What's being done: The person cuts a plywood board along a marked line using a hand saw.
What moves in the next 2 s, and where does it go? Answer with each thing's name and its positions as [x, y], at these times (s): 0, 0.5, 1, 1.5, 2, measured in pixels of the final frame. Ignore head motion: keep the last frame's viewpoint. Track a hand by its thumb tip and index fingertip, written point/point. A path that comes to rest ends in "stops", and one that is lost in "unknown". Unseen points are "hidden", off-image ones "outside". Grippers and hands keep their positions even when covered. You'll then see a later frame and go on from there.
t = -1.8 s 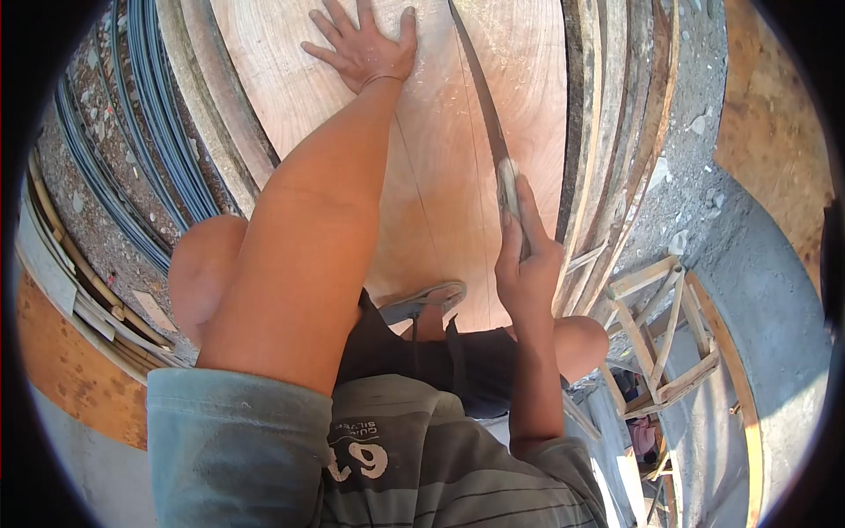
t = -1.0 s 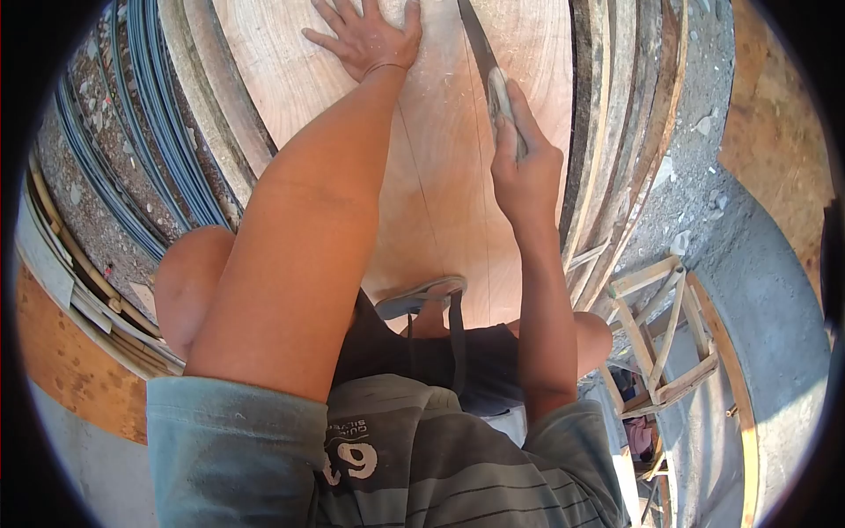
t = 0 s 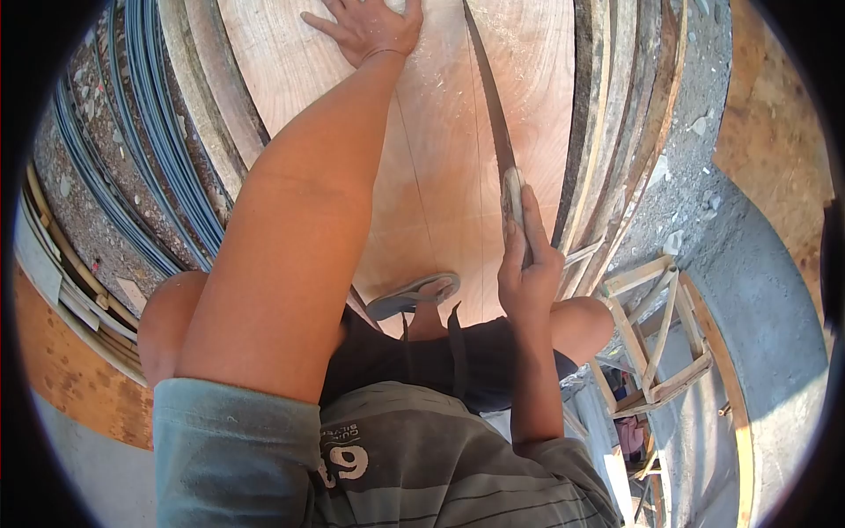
hand saw with pale handle: [504, 152] [502, 169] [501, 174] [502, 181] [501, 144]
right hand: [515, 225]/[527, 183] [510, 233]/[523, 194] [511, 245]/[523, 206] [512, 245]/[524, 209] [510, 209]/[520, 168]

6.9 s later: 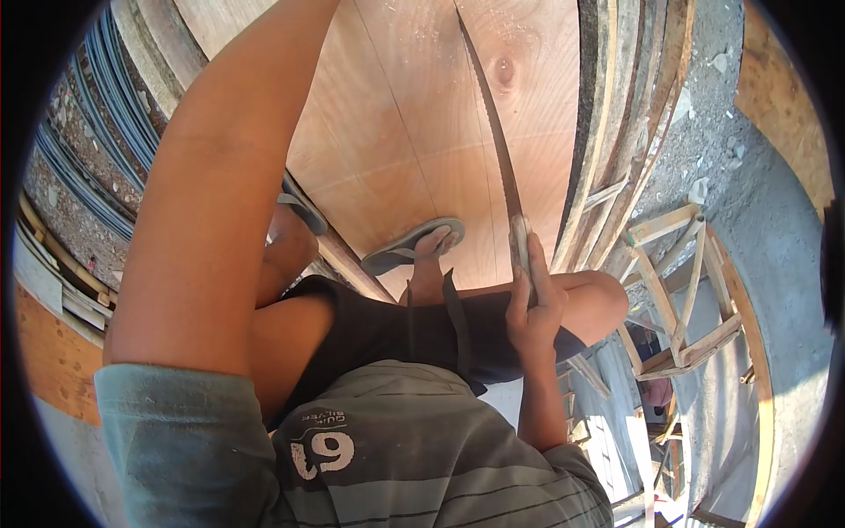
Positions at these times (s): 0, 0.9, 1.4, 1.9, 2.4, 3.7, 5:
hand saw with pale handle: hidden hidden hidden [483, 86] [475, 71] [464, 65] [480, 84]

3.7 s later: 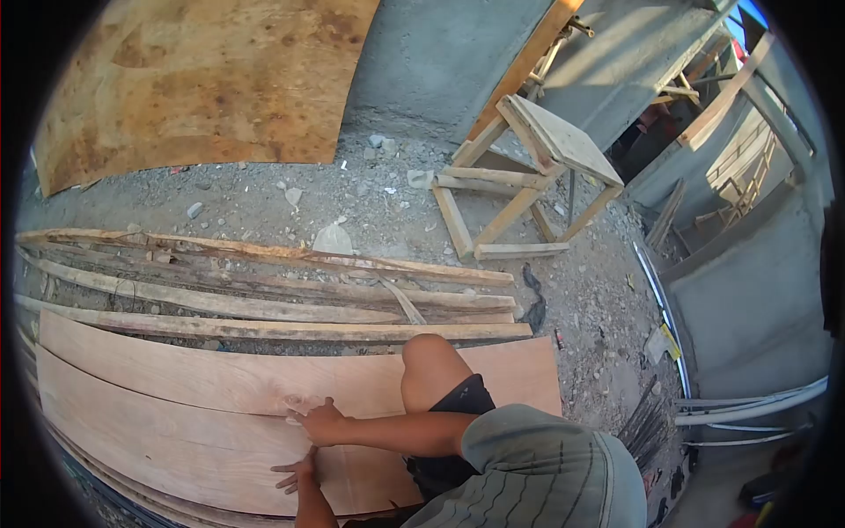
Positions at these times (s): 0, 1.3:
left hand: [315, 446]/[269, 470] [310, 437]/[295, 454]
right hand: [312, 439]/[288, 410] [529, 519]/[539, 505]

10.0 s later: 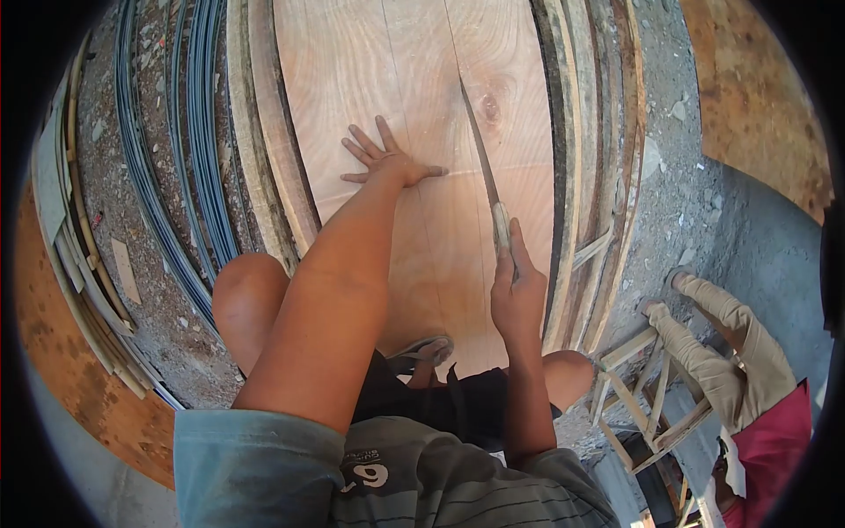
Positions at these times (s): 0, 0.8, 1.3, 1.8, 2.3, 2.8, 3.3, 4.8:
hand saw with pale handle: [492, 195] [483, 164] [490, 181] [495, 211] [497, 222] [496, 228] [491, 216] [482, 170]
right hand: [506, 249]/[513, 218] [491, 208]/[495, 179] [498, 217]/[501, 186] [502, 251]/[507, 218] [504, 263]/[509, 230] [500, 267]/[507, 235] [498, 254]/[503, 223] [491, 219]/[496, 190]

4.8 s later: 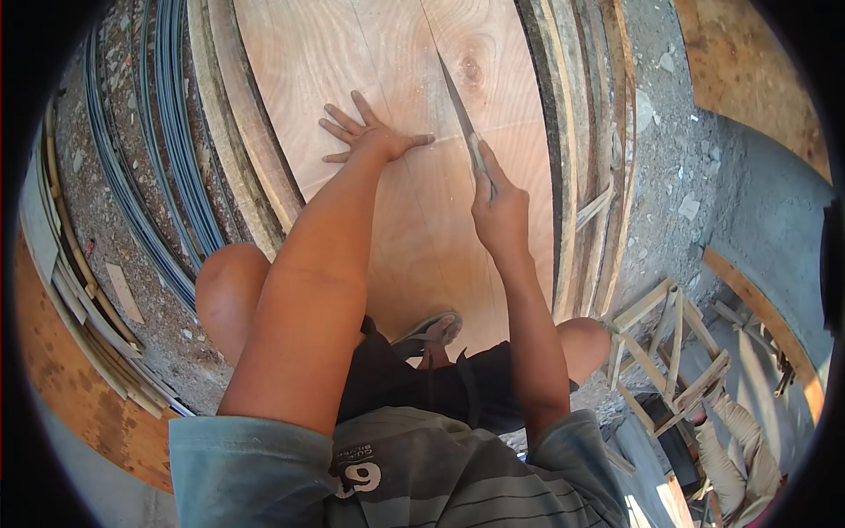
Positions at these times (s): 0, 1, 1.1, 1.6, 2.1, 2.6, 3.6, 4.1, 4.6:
hand saw with pale handle: [469, 132] [460, 107] [475, 151] [473, 137] [473, 147] [473, 143] [472, 149] [475, 165] [485, 191]
right hand: [484, 180]/[485, 149] [476, 155]/[476, 130] [492, 209]/[492, 181] [487, 190]/[488, 160] [485, 198]/[486, 170] [488, 192]/[489, 165] [486, 203]/[486, 172] [488, 217]/[490, 189] [497, 236]/[498, 207]

